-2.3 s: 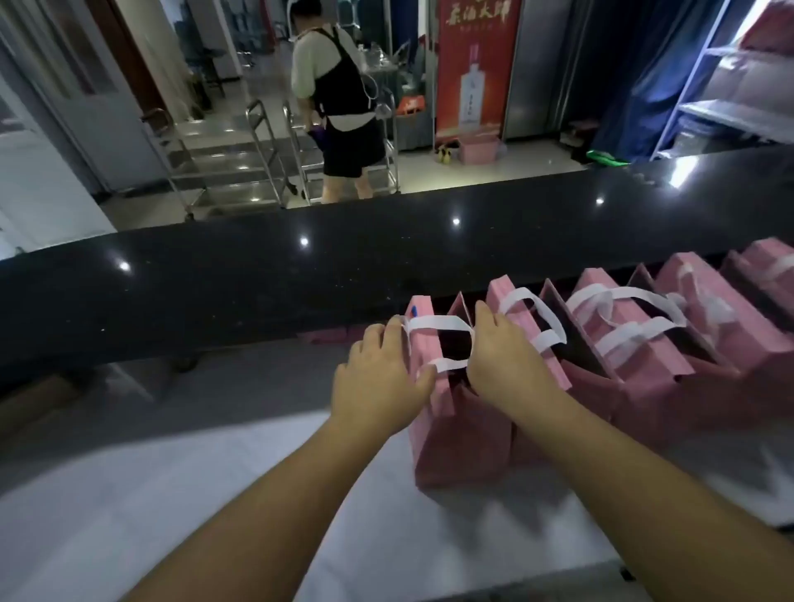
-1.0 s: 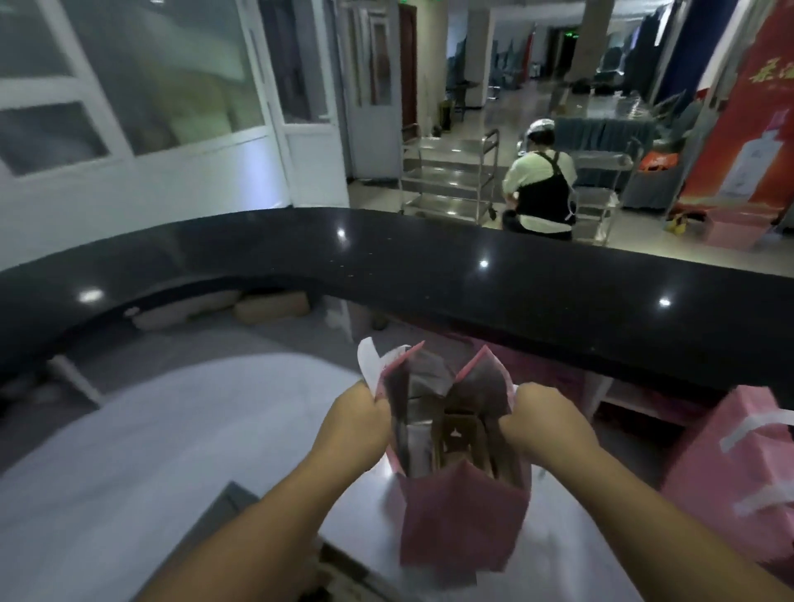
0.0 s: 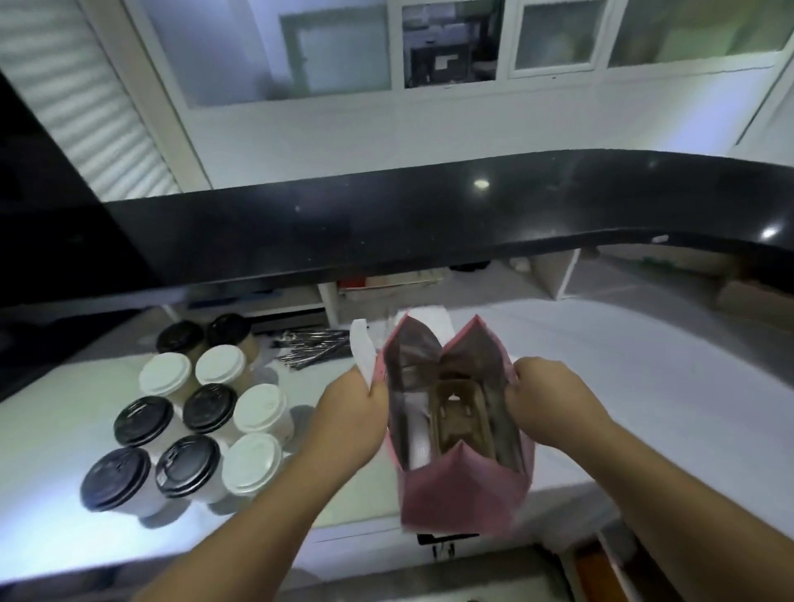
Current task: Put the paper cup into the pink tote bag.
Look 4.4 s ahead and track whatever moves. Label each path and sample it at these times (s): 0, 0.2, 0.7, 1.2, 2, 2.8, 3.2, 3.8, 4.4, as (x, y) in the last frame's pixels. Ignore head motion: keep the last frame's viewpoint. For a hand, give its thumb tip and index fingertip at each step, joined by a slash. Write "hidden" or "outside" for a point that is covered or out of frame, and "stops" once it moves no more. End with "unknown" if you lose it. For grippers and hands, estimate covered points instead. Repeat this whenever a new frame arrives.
pink tote bag with white handles: (457, 434) (416, 417) (383, 391) (385, 394) (388, 396) (401, 389) (402, 388) (397, 392) (395, 393)
white paper cup with white lid: (264, 413) (264, 413) (264, 413) (271, 401) (321, 266) (412, 363) (422, 357) (413, 383) (397, 369)
left hand: (381, 357)/(387, 387) (338, 358)/(344, 389) (320, 344)/(338, 337) (281, 404)/(274, 366) (320, 295)/(320, 221) (407, 376)/(405, 344) (410, 371)/(410, 337) (401, 397)/(410, 356) (392, 328)/(399, 320)
right hand: (510, 381)/(514, 399) (461, 369)/(466, 387) (430, 351)/(430, 366) (419, 351)/(424, 371) (412, 356)/(423, 375) (442, 358)/(453, 378) (446, 361)/(458, 378) (445, 361)/(456, 377) (428, 356)/(436, 372)

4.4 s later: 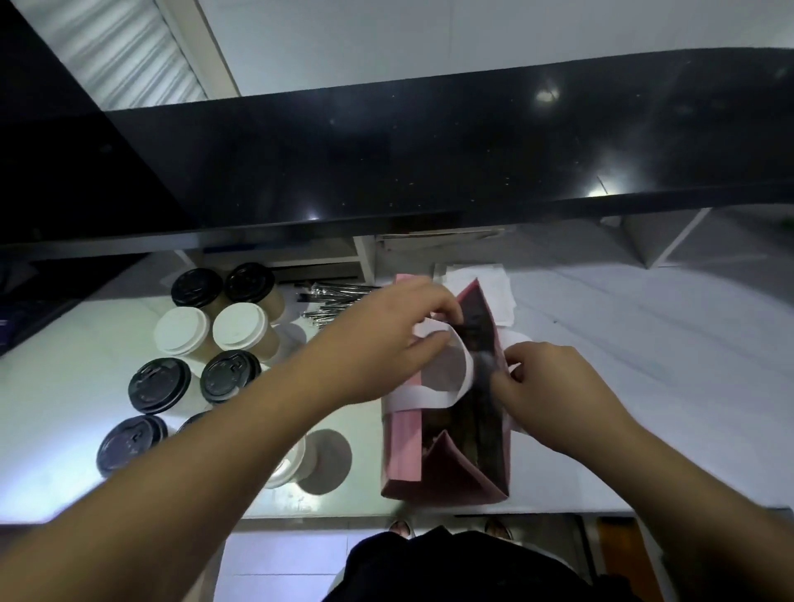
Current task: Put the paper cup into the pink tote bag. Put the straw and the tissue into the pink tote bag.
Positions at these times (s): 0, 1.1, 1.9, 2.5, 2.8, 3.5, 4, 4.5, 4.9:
pink tote bag with white handles: (447, 410) (441, 402) (449, 405) (433, 400) (432, 392) (446, 392) (451, 386) stops
white paper cup with white lid: (292, 462) (329, 300) (460, 435) (450, 459) (451, 445) (447, 428) stops
left hand: (453, 333)/(463, 323) (330, 361)/(318, 241) (441, 448)/(469, 398) (444, 435)/(475, 426) (435, 427)/(463, 422) (367, 265)/(373, 262) (336, 326)/(344, 322) (331, 331)/(337, 324) (330, 328)/(338, 326)
right hand: (494, 363)/(504, 389) (475, 361)/(489, 386) (522, 362)/(536, 399) (518, 375)/(534, 402) (521, 365)/(532, 391) (512, 351)/(520, 383) (510, 350)/(529, 385) (500, 351)/(512, 384) (500, 354)/(510, 385)

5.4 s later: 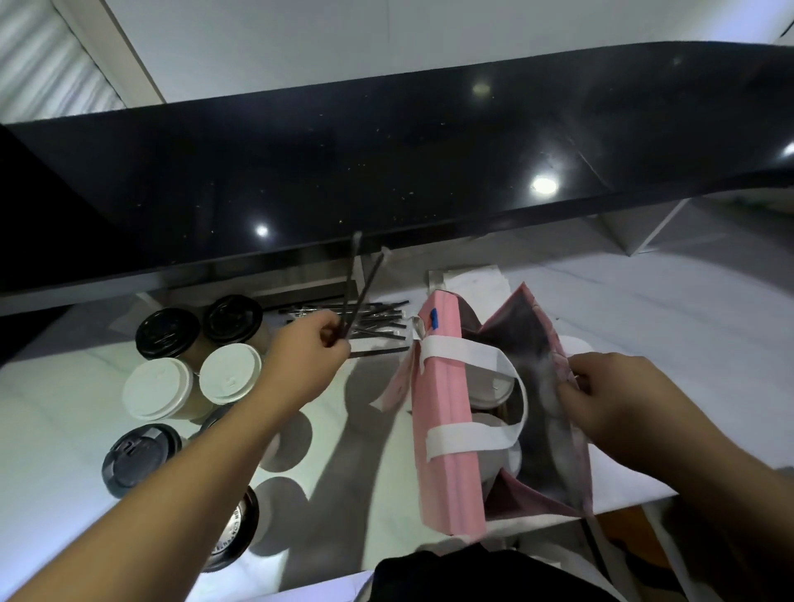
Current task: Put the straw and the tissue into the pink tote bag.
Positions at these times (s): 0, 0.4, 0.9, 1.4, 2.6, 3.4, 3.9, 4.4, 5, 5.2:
pink tote bag with white handles: (499, 416) (512, 437) (509, 415) (497, 418) (498, 409) (502, 394) (499, 372) stops
pair of wrapped black straws: (359, 289) (510, 261) hidden hidden hidden hidden hidden hidden hidden hidden
white tissue: (476, 288) (476, 288) (476, 288) (476, 288) (476, 288) (476, 288) (481, 308) (481, 310) (483, 314) (487, 308)
left hand: (342, 343)/(344, 341) (543, 342)/(547, 331) (527, 447)/(524, 443) (503, 490)/(454, 442) (403, 374)/(413, 357) (400, 343)/(409, 334) (394, 319)/(414, 307) (392, 320)/(407, 310) (394, 324)/(409, 315) (394, 325)/(411, 315)
right hand: (548, 374)/(574, 411) (554, 362)/(566, 405) (577, 374)/(598, 405) (534, 353)/(552, 322) (586, 361)/(585, 384) (520, 286)/(510, 289) (471, 294)/(435, 281) (469, 304)/(444, 287) (477, 302)/(474, 294) (481, 290)/(476, 284)

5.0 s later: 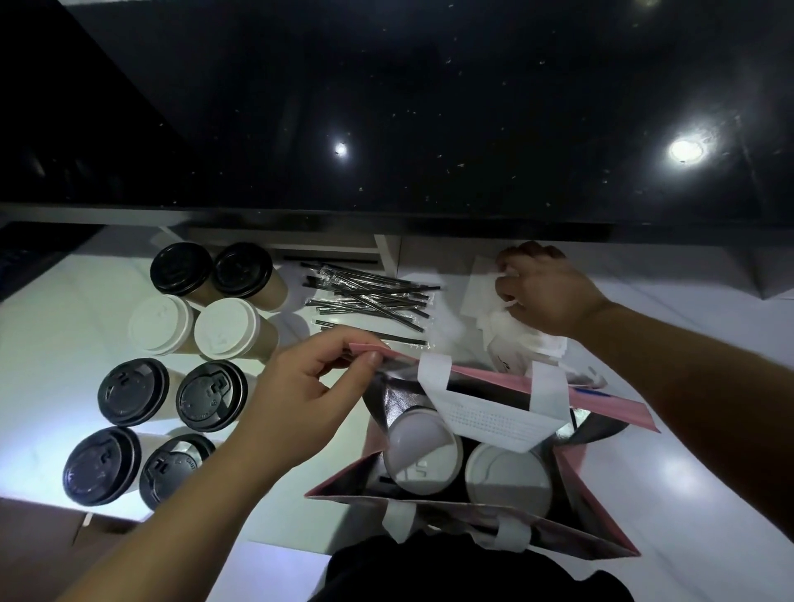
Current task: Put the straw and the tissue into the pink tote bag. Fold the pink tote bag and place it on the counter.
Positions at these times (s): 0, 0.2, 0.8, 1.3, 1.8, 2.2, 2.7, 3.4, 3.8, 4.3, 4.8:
pink tote bag with white handles: (475, 457) (476, 458) (471, 477) (446, 480) (449, 491) (454, 499) (473, 518) (474, 503) (473, 492) (470, 490) (471, 498)
white tissue: (524, 329) (529, 326) (683, 415) (425, 477) (436, 448) (448, 481) (448, 481) hidden hidden hidden hidden
left hand: (371, 353)/(391, 348) (371, 354)/(392, 350) (363, 348)/(386, 339) (369, 340)/(389, 339) (373, 352)/(394, 352) (364, 371)/(378, 369) (355, 552)/(378, 464) (368, 455)/(379, 417) (351, 455)/(387, 448) (376, 440)/(393, 440) (416, 451)/(447, 419)
right hand: (520, 313)/(519, 302) (527, 303)/(523, 294) (765, 356)/(745, 299) (466, 454)/(442, 435) (495, 464)/(495, 440) (502, 552)/(499, 523) outside/(570, 520) (584, 501)/(623, 420) (568, 497)/(587, 460) (580, 476)/(576, 453) (535, 465)/(527, 449)

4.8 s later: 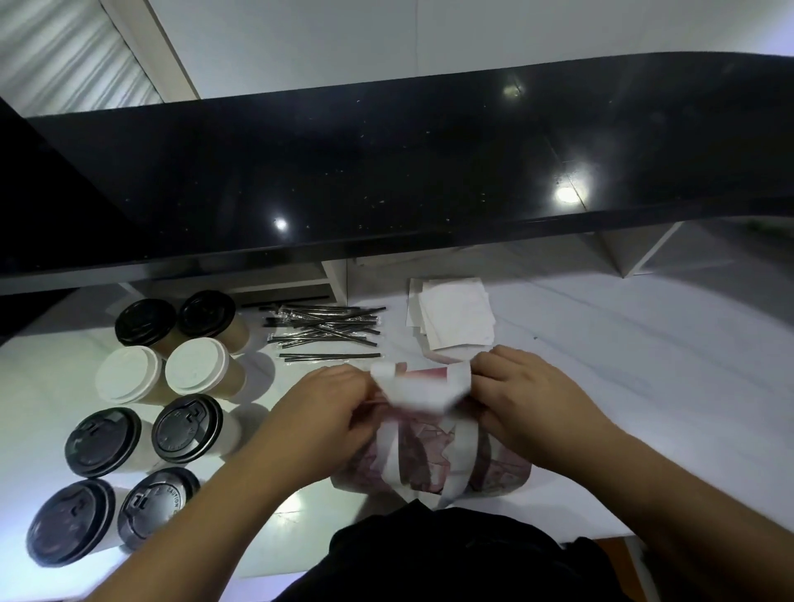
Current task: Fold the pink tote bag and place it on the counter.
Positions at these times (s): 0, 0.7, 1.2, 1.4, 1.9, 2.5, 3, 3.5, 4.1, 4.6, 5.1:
pink tote bag with white handles: (429, 437) (429, 432) (422, 428) (424, 427) (418, 432) (362, 206) (223, 108) (208, 125) (209, 118) stops
left hand: (380, 408)/(400, 379) (409, 398)/(417, 383) (326, 394)/(351, 376) (332, 391)/(354, 376) (324, 371)/(338, 362) (206, 255)/(205, 212) (115, 128)/(124, 110) (124, 146)/(133, 127) (177, 182)/(161, 146) (484, 328)/(480, 275) outside
right hand: (472, 401)/(464, 390) (505, 391)/(507, 388) (524, 392)/(519, 386) (517, 400)/(511, 372) (475, 402)/(452, 395) (310, 32)/(357, 55) outside outside (252, 158)/(284, 135) (523, 345)/(558, 310) outside

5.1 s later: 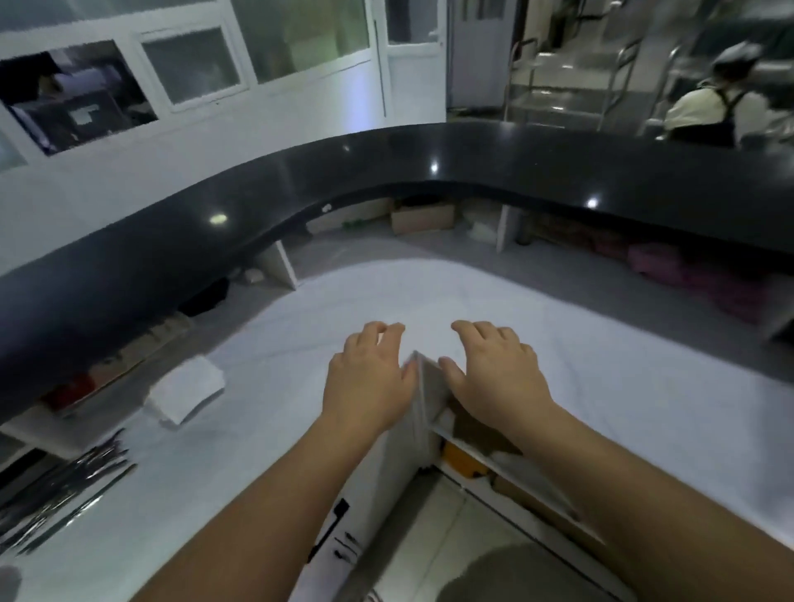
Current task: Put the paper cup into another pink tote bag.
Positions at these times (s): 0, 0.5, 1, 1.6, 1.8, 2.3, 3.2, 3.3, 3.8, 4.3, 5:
pink tote bag with white handles: hidden outside outside outside outside outside (471, 409) (427, 420) (249, 449) (138, 505) (80, 531)
left hand: (415, 353)/(399, 321) (684, 338)/(671, 303) outside outside outside outside (399, 373)/(410, 369) (340, 396)/(357, 389) (127, 474)/(152, 473) outside/(3, 528) outside
right hand: (440, 352)/(452, 321) (754, 358)/(784, 341) outside outside outside outside (516, 348)/(533, 360) (462, 353)/(480, 366) (272, 369)/(281, 379) (148, 417)/(155, 427) (71, 467)/(90, 470)

